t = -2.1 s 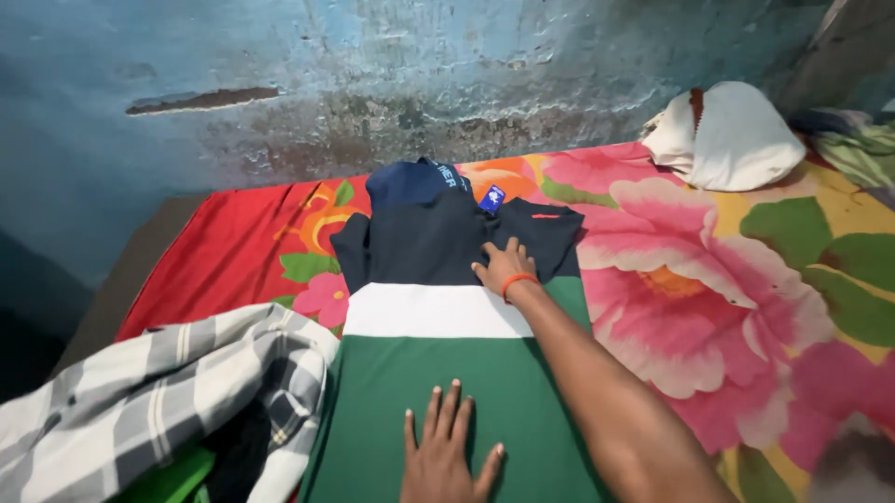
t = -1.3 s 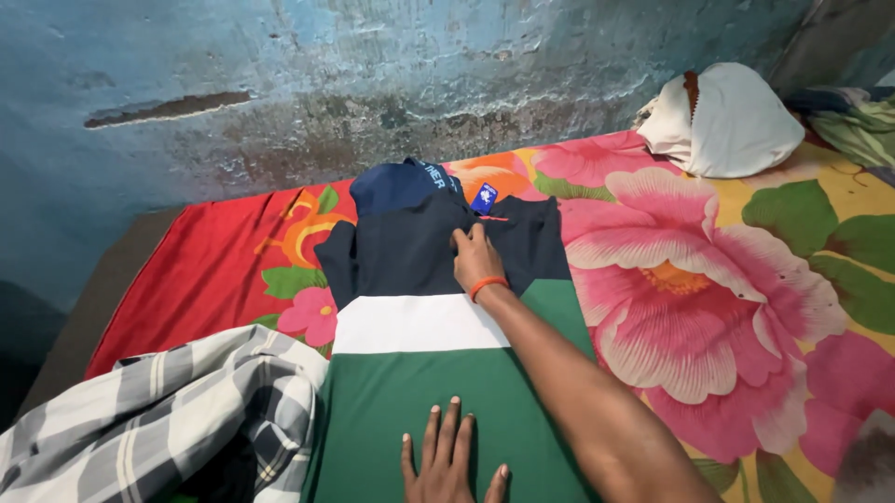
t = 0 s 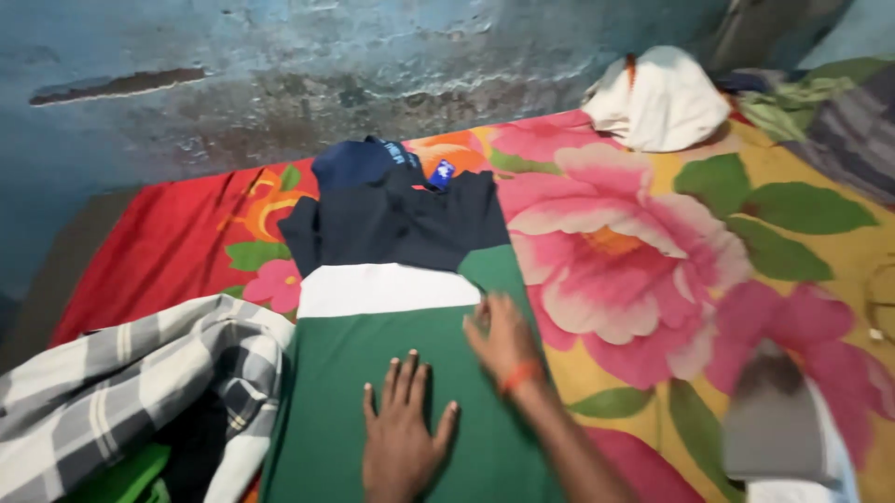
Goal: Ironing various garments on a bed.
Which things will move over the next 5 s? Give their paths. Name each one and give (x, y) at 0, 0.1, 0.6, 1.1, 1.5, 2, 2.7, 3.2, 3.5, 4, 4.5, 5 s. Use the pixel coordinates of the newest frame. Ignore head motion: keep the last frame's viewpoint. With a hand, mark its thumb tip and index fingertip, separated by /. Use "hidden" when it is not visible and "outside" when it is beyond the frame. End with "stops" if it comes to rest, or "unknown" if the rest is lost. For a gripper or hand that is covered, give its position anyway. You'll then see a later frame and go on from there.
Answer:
green, white and navy T-shirt: (408, 342) (411, 346) (410, 359) (413, 369) (417, 373) (417, 376) (413, 369) (420, 341) (420, 325) (417, 330) (419, 332) (425, 334)
left hand: (452, 404)/(420, 364) (450, 402)/(420, 360) (475, 380)/(457, 361) (494, 440)/(479, 432) outside/(508, 487) outside (479, 458)/(458, 450) (429, 265)/(407, 246) (432, 226)/(423, 217) (412, 213)/(413, 214) (397, 215)/(392, 191) (495, 212)/(484, 169)
right hand: (468, 326)/(483, 319) (469, 405)/(492, 393) (476, 483)/(488, 466) outside outside outside (471, 424)/(494, 389) (461, 417)/(493, 386) (460, 419)/(493, 378) stops

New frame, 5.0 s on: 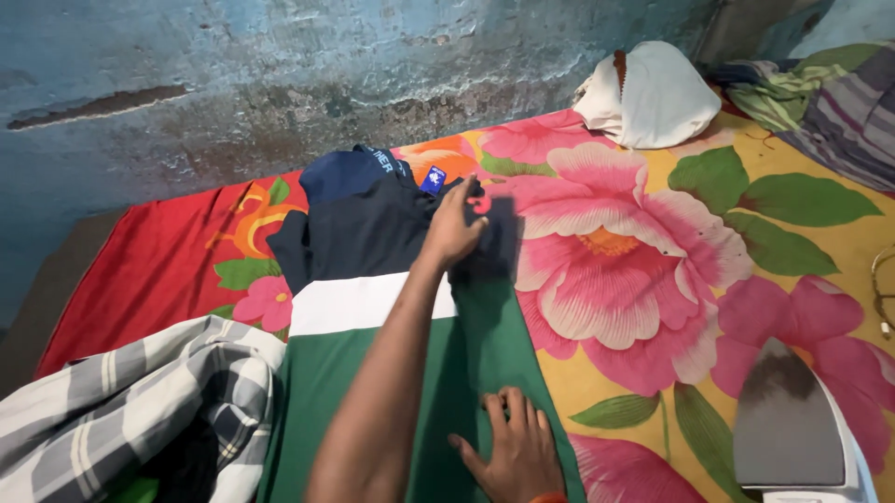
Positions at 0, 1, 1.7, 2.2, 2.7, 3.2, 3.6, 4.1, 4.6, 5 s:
green, white and navy T-shirt: (413, 349) (410, 374) stops
white and light blue iron: (797, 433) (797, 433) (765, 409) (629, 435) outside outside outside (525, 416) (504, 361) (496, 337)
left hand: (479, 221)/(466, 177) (493, 366)/(478, 320) outside outside outside outside outside outside outside outside
right hand: (455, 438)/(487, 392) outside/(497, 444) (812, 439)/(828, 458) (648, 425)/(664, 376) (521, 476)/(527, 433) outside/(542, 489) outside (516, 388)/(534, 351) (492, 334)/(504, 306) (484, 305)/(495, 281)

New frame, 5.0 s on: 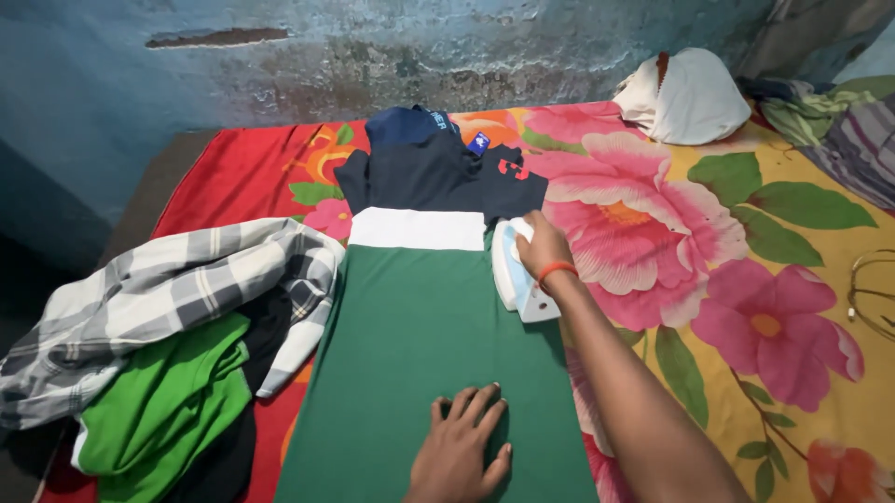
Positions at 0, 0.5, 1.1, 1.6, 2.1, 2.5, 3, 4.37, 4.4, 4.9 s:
white and light blue iron: (523, 270) (528, 293) (539, 400) (555, 457) (538, 388) (535, 380) (529, 356) (538, 365) (538, 357) (537, 339)
left hand: (508, 451)/(499, 401) (508, 449)/(500, 400) (502, 443)/(499, 404) (505, 440)/(496, 399) (505, 437)/(500, 400) (503, 440)/(496, 405) (504, 440)/(494, 404) (480, 407)/(468, 378) (474, 405)/(461, 374) (464, 402)/(449, 367)
right hand: (518, 236)/(528, 219) (519, 261)/(533, 232) (535, 356)/(549, 329) (548, 413)/(560, 380) (535, 348)/(548, 324) (531, 340)/(543, 318) (524, 315)/(536, 293) (527, 325)/(541, 301) (528, 320)/(541, 297) (527, 306)/(541, 283)

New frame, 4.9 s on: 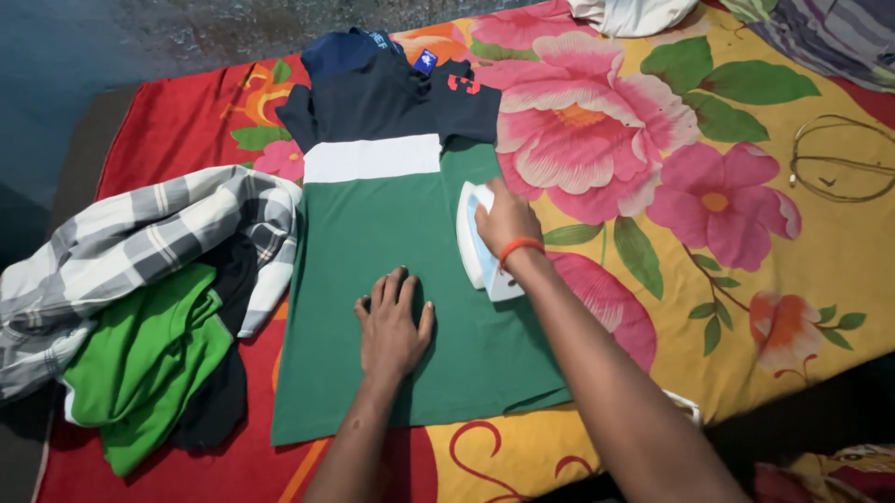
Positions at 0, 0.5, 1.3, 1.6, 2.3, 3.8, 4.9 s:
white and light blue iron: (489, 240) (483, 232) (494, 285) (489, 272) (505, 309) (553, 288) (625, 251)
left hand: (428, 306)/(411, 278) (426, 305)/(409, 278) (422, 304)/(405, 276) (421, 305)/(404, 277) (423, 306)/(406, 276) (416, 299)/(399, 270) (316, 302)/(304, 290)
right hand: (479, 211)/(491, 188) (474, 201)/(486, 180) (487, 249)/(497, 223) (484, 241)/(495, 216) (499, 271)/(510, 244) (576, 268)/(585, 251) (476, 327)/(475, 312)

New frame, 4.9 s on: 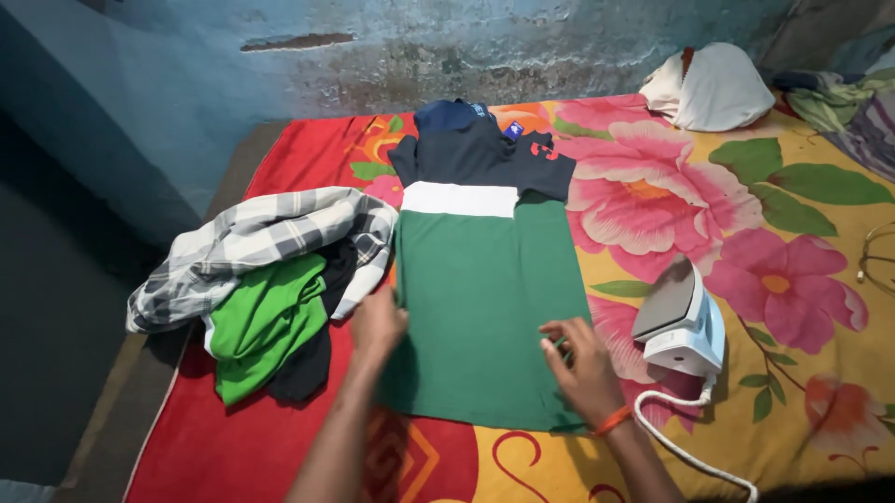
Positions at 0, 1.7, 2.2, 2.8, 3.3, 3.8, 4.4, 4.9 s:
green, white and navy T-shirt: (485, 263) (492, 249) (510, 241) (515, 244) (514, 252) (505, 258) stops
left hand: (400, 311)/(391, 300) (419, 170)/(405, 168) (493, 150)/(482, 128) (514, 169)/(495, 135) (454, 288)/(440, 264) (455, 330)/(436, 299) (441, 341)/(424, 327) (464, 393)/(451, 336)
right hand: (544, 343)/(544, 331) (484, 347)/(495, 344) unknown

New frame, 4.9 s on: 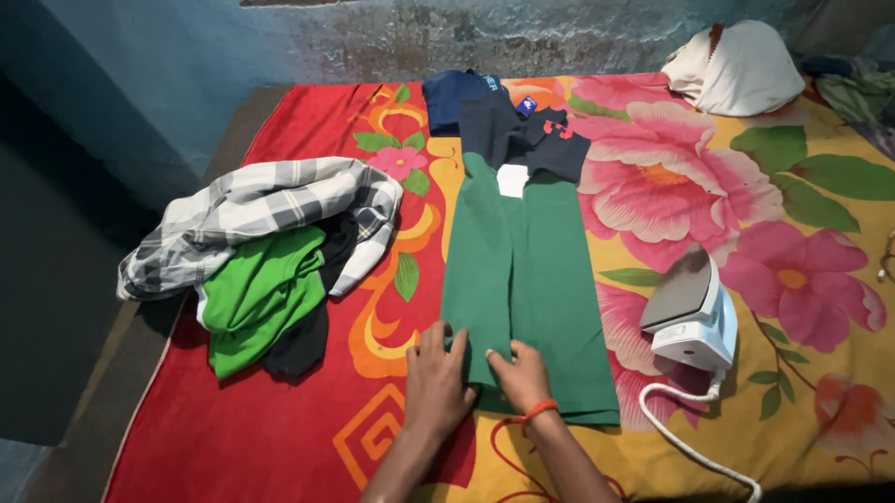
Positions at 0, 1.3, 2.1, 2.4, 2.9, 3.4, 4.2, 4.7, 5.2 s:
green, white and navy T-shirt: (522, 246) (524, 254) (525, 241) (523, 241) (522, 242) (523, 246) (524, 226) (523, 231) (526, 234)
left hand: (473, 390)/(462, 331) (470, 368)/(468, 342) (483, 280)/(466, 246) (480, 288)/(465, 252) (477, 279)/(462, 246) (475, 280)/(459, 247) (476, 283)/(461, 248) (488, 299)/(469, 270) (486, 295)/(469, 262)
right hand: (488, 351)/(491, 356) (502, 373)/(527, 381) (515, 161)/(524, 166) (524, 134)/(519, 152) (538, 157)/(542, 144) (548, 164)/(561, 146) (467, 165)/(467, 159) (470, 118)/(475, 109) (467, 97)/(472, 100)

